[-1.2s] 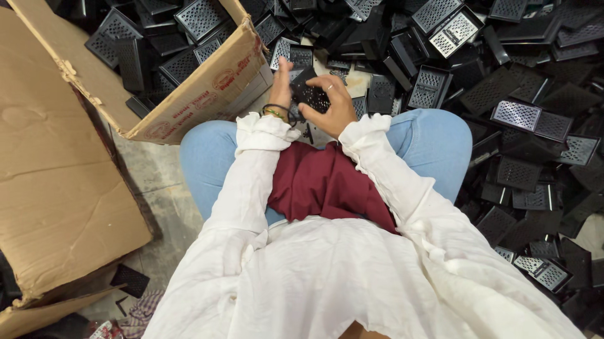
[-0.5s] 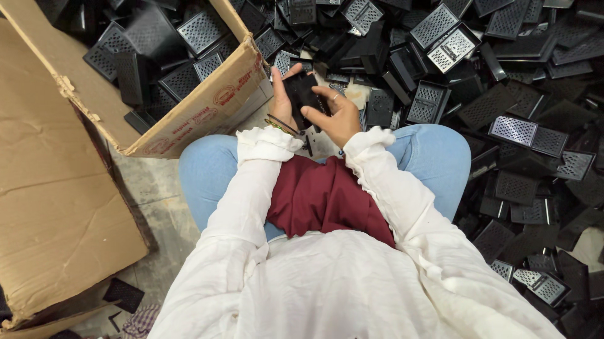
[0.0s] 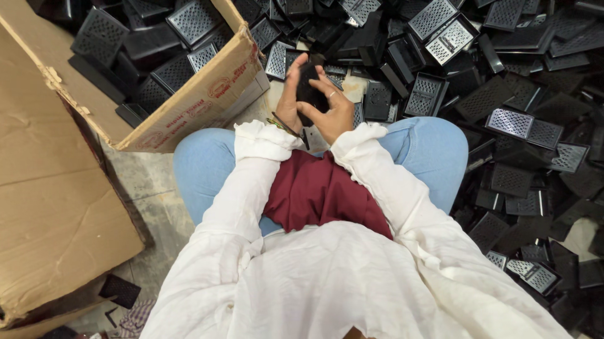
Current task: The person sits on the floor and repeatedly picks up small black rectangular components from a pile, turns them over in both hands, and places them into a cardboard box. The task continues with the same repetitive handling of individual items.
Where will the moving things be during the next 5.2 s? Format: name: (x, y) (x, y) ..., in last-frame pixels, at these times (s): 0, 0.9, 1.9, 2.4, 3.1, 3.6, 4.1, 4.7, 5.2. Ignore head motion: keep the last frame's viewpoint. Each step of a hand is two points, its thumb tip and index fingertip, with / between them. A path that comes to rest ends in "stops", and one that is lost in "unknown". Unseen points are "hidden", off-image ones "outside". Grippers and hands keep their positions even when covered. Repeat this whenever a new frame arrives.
black perforated plastic case: (294, 60) (294, 60) (292, 113) (293, 89) (306, 80) (300, 94) (138, 76) stops
black perforated plastic case: (277, 59) (277, 59) (275, 60) (306, 118) (302, 110) (301, 116) (300, 90) (309, 63) (210, 44)
left hand: (292, 72)/(304, 58) outside (281, 73)/(287, 82) (273, 65)/(306, 72) (275, 61)/(300, 66) (273, 67)/(298, 62) (303, 79)/(296, 60) (317, 91)/(313, 87) (196, 10)/(225, 0)
right hand: (301, 105)/(311, 82) (301, 83)/(296, 75) (273, 49)/(272, 37) (324, 93)/(322, 89) (302, 95)/(317, 76) (297, 109)/(304, 86) (299, 112)/(304, 85) (333, 84)/(331, 74) (277, 71)/(265, 64)

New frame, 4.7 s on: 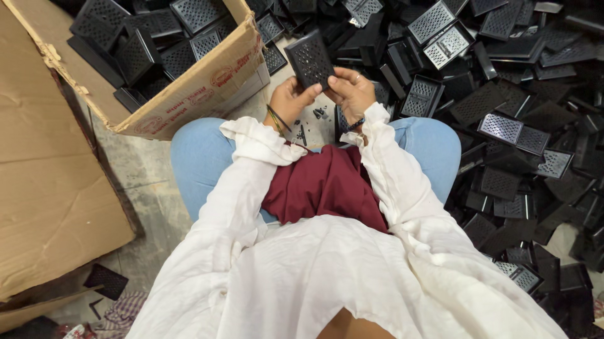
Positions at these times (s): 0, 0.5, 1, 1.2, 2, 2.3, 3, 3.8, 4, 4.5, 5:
black perforated plastic case: (310, 59) (211, 35) (92, 6) stops
black perforated plastic case half: (269, 28) (269, 28) (269, 28) (266, 25) (299, 63) (307, 57) (292, 85) (298, 86) (311, 68) hidden hidden
black perforated plastic case half: (273, 58) (273, 58) (302, 62) (313, 64) (360, 70) (351, 64) (314, 86) (300, 87) (313, 71) hidden hidden
black perforated plastic case half: hidden hidden hidden hidden (346, 123) (346, 123) (346, 123) (346, 123) (346, 123) (346, 123) (327, 87)
black perforated plastic case half: (379, 95) (379, 95) (379, 95) (379, 95) (379, 95) (379, 95) (379, 95) (379, 95) (379, 95) (375, 92) (336, 83)
left hand: (317, 85)/(313, 82) outside (313, 60)/(303, 42) (287, 17)/(277, 4) (298, 62)/(278, 59) (301, 60)/(292, 43) (266, 62)/(292, 57) (286, 63)/(294, 53) (311, 79)/(315, 75) unknown
right hand: (333, 79)/(332, 70) (278, 64)/(267, 57) (299, 84)/(297, 63) (296, 89)/(301, 66) (358, 86)/(366, 73) (336, 79)/(348, 64) (305, 104)/(310, 84) (319, 94)/(313, 85) (332, 86)/(330, 79) (362, 110)/(372, 101) (319, 102)/(336, 76)

